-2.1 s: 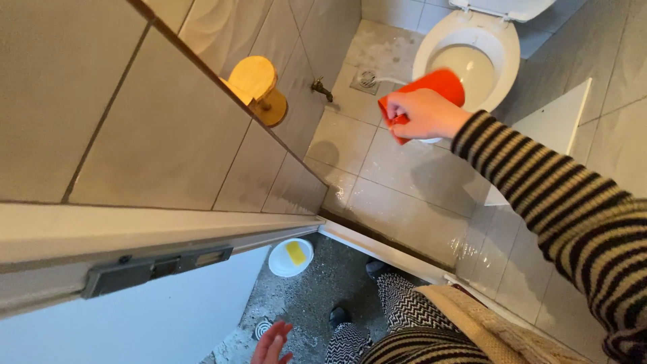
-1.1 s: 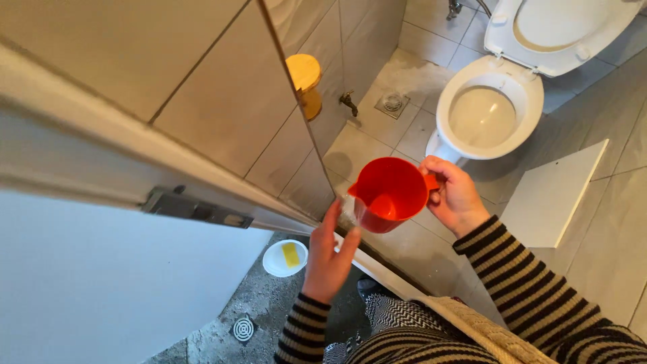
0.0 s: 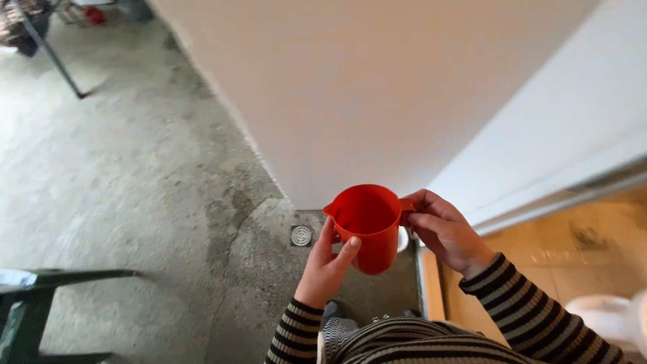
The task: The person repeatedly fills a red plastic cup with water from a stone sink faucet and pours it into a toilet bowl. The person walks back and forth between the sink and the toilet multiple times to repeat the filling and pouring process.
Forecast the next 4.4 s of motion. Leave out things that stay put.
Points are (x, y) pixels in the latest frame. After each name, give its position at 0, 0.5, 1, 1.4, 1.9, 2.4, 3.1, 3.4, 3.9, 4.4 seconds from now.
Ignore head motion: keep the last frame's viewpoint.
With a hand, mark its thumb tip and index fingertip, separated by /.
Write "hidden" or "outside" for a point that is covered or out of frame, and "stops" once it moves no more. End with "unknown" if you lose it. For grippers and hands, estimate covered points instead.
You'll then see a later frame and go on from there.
red plastic cup: (366, 224) (213, 254) (148, 223) (118, 175) (106, 140) (102, 85) (163, 5) outside outside outside
left hand: (357, 240)/(343, 208) (198, 277)/(184, 243) (128, 246)/(109, 224) (85, 193)/(79, 174) (76, 147)/(79, 133) (63, 85)/(83, 80) (134, 5)/(150, 6) outside outside outside
right hand: (414, 215)/(403, 204) (253, 231)/(246, 221) (190, 199)/(182, 201) (164, 166)/(159, 166) (140, 151)/(138, 148) (133, 103)/(132, 100) (181, 17)/(182, 17) outside outside outside

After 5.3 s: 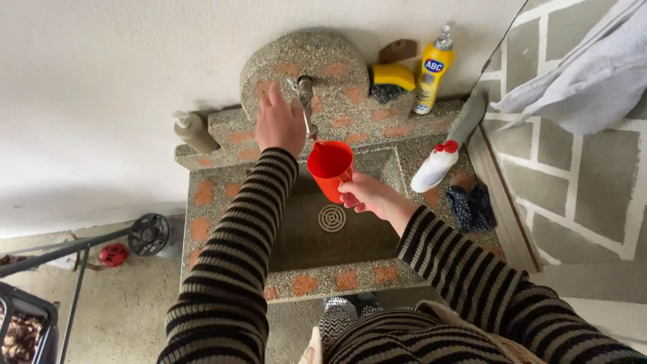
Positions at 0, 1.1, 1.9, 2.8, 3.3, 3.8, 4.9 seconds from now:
red plastic cup: (331, 169) (326, 147) (332, 149) (318, 145) (318, 148) (326, 145) (331, 152)
metal faucet handle: (294, 87) (304, 72) (307, 66) (300, 59) stops
left hand: (294, 99)/(274, 85) (311, 91)/(305, 78) (303, 69)/(305, 51) (307, 71)/(296, 55) (304, 71)/(296, 54) (304, 77)/(295, 54) (314, 77)/(302, 67)
right hand: (340, 188)/(341, 187) (323, 169)/(326, 163) (323, 174)/(327, 169) (327, 152)/(322, 151) (324, 131)/(325, 149) (341, 139)/(339, 158) (337, 168)/(339, 169)

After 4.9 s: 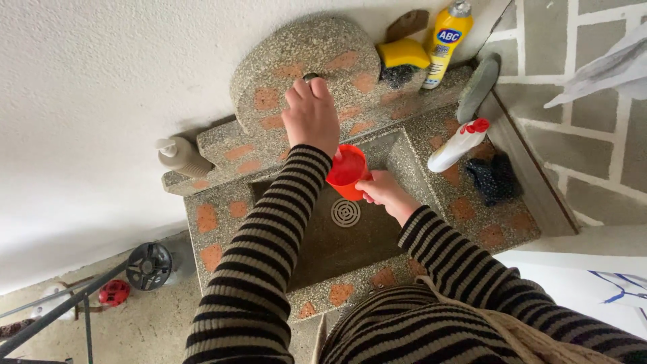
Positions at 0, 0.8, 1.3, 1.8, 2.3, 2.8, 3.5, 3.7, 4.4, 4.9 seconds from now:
red plastic cup: (348, 171) (343, 167) (344, 173) (346, 186) (281, 268) outside outside outside outside outside
left hand: (324, 100)/(309, 92) (326, 94)/(331, 92) (321, 99)/(321, 98) (302, 141)/(280, 127) (243, 292)/(246, 271) outside outside outside outside outside
right hand: (358, 187)/(360, 188) (356, 184)/(358, 184) (360, 190)/(362, 191) (368, 200)/(369, 203) (314, 269)/(308, 269) outside outside outside outside outside

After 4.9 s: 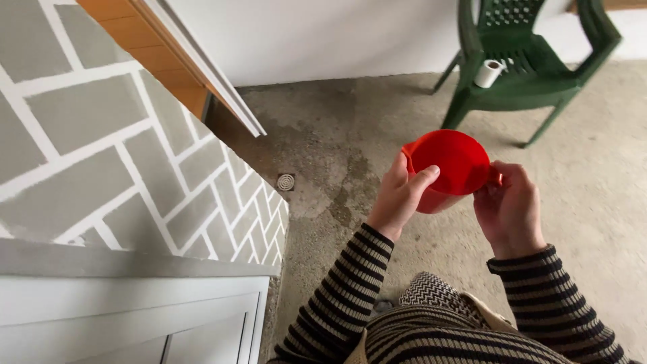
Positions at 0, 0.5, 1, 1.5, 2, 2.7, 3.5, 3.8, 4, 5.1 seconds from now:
red plastic cup: (447, 170) (359, 106) (297, 85) (260, 84) (209, 68) (124, 37) (138, 37) (135, 47) (136, 57) (132, 78)
white door with handle: (207, 66) (207, 66) (207, 66) (172, 51) (148, 60) outside (278, 65) stops
left hand: (435, 167)/(429, 146) (339, 102)/(336, 90) (275, 78)/(277, 73) (195, 64)/(180, 66) (135, 34)/(99, 28) outside (126, 43)/(117, 50) (118, 45)/(110, 52) (115, 53)/(107, 58) (147, 117)/(142, 120)
right hand: (500, 163)/(489, 164) (401, 90)/(397, 95) (332, 69)/(327, 71) (281, 61)/(275, 64) (219, 42)/(215, 46) (125, 15)/(123, 17) (147, 19)/(150, 17) (153, 43)/(156, 48) (160, 59)/(164, 64) (137, 72)/(137, 74)

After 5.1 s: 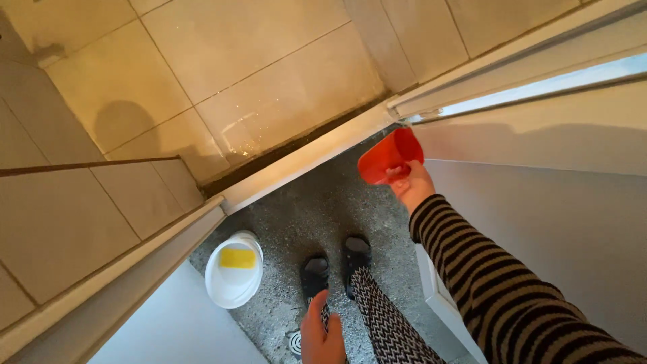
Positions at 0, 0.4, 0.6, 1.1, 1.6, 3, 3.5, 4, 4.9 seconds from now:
red plastic cup: (390, 157) (384, 140) (386, 144) (340, 161) (286, 175) (355, 185) (257, 131) (311, 219) (355, 358)
left hand: (332, 314)/(321, 292) (331, 302)/(322, 284) (331, 302)/(323, 285) (339, 302)/(330, 284) (337, 309)/(326, 292) unknown
right hand: (406, 158)/(402, 161) (401, 142)/(398, 146) (400, 142)/(397, 146) (345, 159)/(354, 169) (296, 178)/(298, 187) (353, 175)/(353, 183) (234, 121)/(244, 126) (318, 210)/(324, 220) (400, 350)/outside

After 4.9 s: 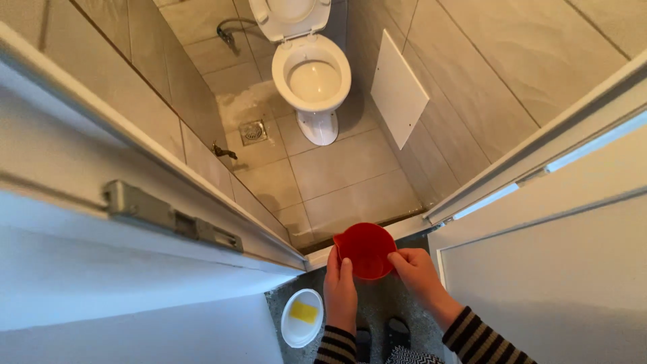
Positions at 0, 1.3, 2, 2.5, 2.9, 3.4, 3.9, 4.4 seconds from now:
red plastic cup: (365, 251) (447, 362) outside outside outside hidden hidden hidden
left hand: (345, 259)/(339, 243) outside outside outside outside unknown
right hand: (391, 255)/(389, 270) (465, 318)/(464, 331) outside outside outside outside unknown

